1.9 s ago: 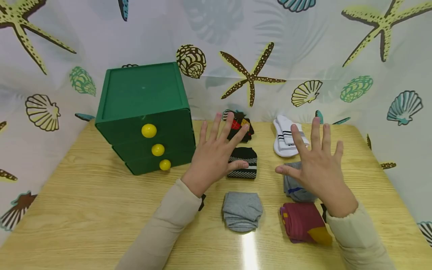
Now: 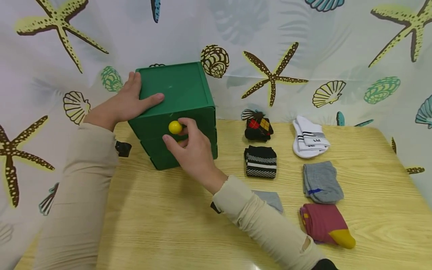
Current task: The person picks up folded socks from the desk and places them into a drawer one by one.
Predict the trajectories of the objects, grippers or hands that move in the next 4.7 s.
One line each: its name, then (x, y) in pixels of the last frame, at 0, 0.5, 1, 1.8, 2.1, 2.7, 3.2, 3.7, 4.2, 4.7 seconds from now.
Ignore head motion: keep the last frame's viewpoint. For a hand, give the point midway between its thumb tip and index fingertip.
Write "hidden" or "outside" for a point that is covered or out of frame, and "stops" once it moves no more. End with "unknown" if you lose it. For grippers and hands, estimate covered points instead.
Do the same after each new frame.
green drawer with yellow knob: (173, 122) (173, 122) (175, 121) (174, 122) (175, 122) (176, 128) (178, 135) (178, 142) (180, 151) (179, 152)
right hand: (165, 129) (165, 126) (168, 126) (167, 127) (167, 127) (166, 135) (167, 146) (169, 159) (170, 173) (171, 176)

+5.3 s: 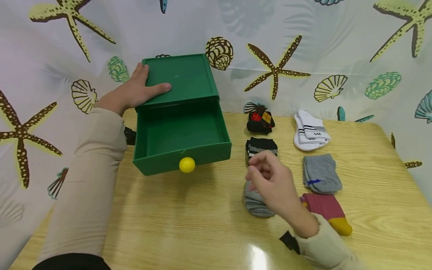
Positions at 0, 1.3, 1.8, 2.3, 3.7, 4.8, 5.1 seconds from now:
gray socks with blue mark: (322, 174) (321, 174) (321, 170) hidden (247, 121) (166, 136) (165, 136)
right hand: (235, 163) (302, 167) (299, 152) unknown

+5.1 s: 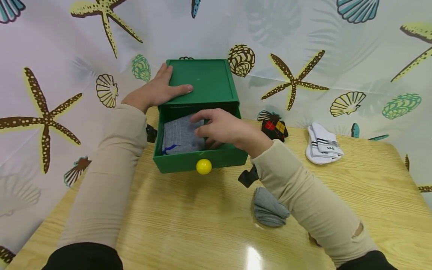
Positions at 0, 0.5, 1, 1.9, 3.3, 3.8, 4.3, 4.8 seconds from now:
maroon socks with yellow toe: (314, 240) (314, 240) (314, 240) (337, 227) (324, 198) (311, 164) (272, 125) (223, 126)
right hand: (184, 127) (197, 123) (281, 129) (305, 196) (300, 181) (291, 152) (256, 116) (211, 117)

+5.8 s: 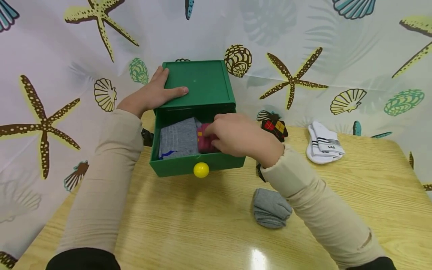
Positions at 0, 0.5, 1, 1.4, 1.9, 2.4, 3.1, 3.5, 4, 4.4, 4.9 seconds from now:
green drawer with yellow knob: (198, 148) (198, 148) (198, 148) (195, 145) (196, 139) (196, 133) (195, 119) (195, 116) stops
green drawer with yellow knob: hidden hidden hidden hidden hidden hidden (182, 138) (182, 138) (182, 138) (182, 138) (198, 135)
right hand: (198, 139) (198, 138) (191, 167) (185, 163) (188, 154) (188, 143) (186, 124) (187, 119) (187, 121) (190, 137) (188, 136)

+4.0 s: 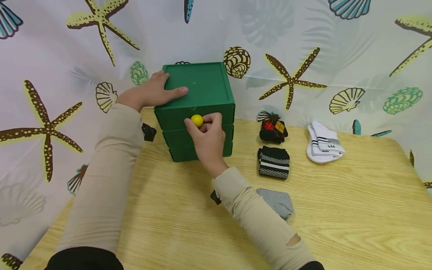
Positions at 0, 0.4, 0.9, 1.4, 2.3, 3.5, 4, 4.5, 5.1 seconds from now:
green drawer with yellow knob: (186, 137) (186, 137) (198, 136) (199, 139) (200, 148) (201, 163) stops
plain light gray socks: (278, 203) (278, 203) (278, 203) (278, 203) (278, 203) (278, 203) (278, 203) (278, 203) (272, 210)
right hand: (187, 123) (190, 138) (188, 137) (189, 139) (190, 155) (192, 178) (194, 182) (227, 189) (256, 195)

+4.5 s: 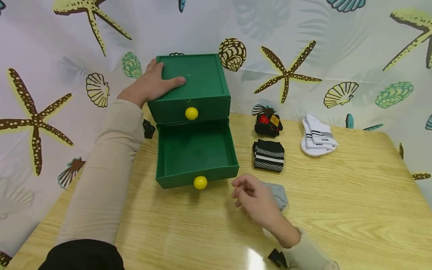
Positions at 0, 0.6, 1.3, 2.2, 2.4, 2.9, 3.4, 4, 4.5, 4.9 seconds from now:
plain light gray socks: (276, 196) (266, 204) (267, 161) (182, 156) (183, 159) stops
black socks with white stripes: (269, 156) (269, 156) (269, 156) (269, 156) (269, 156) (269, 156) (269, 156) (268, 157) (263, 146) (235, 133)
right hand: (222, 183) (251, 189) (254, 146) (178, 142) (178, 148) (189, 138) (249, 140) (252, 146) (248, 135) (222, 124)

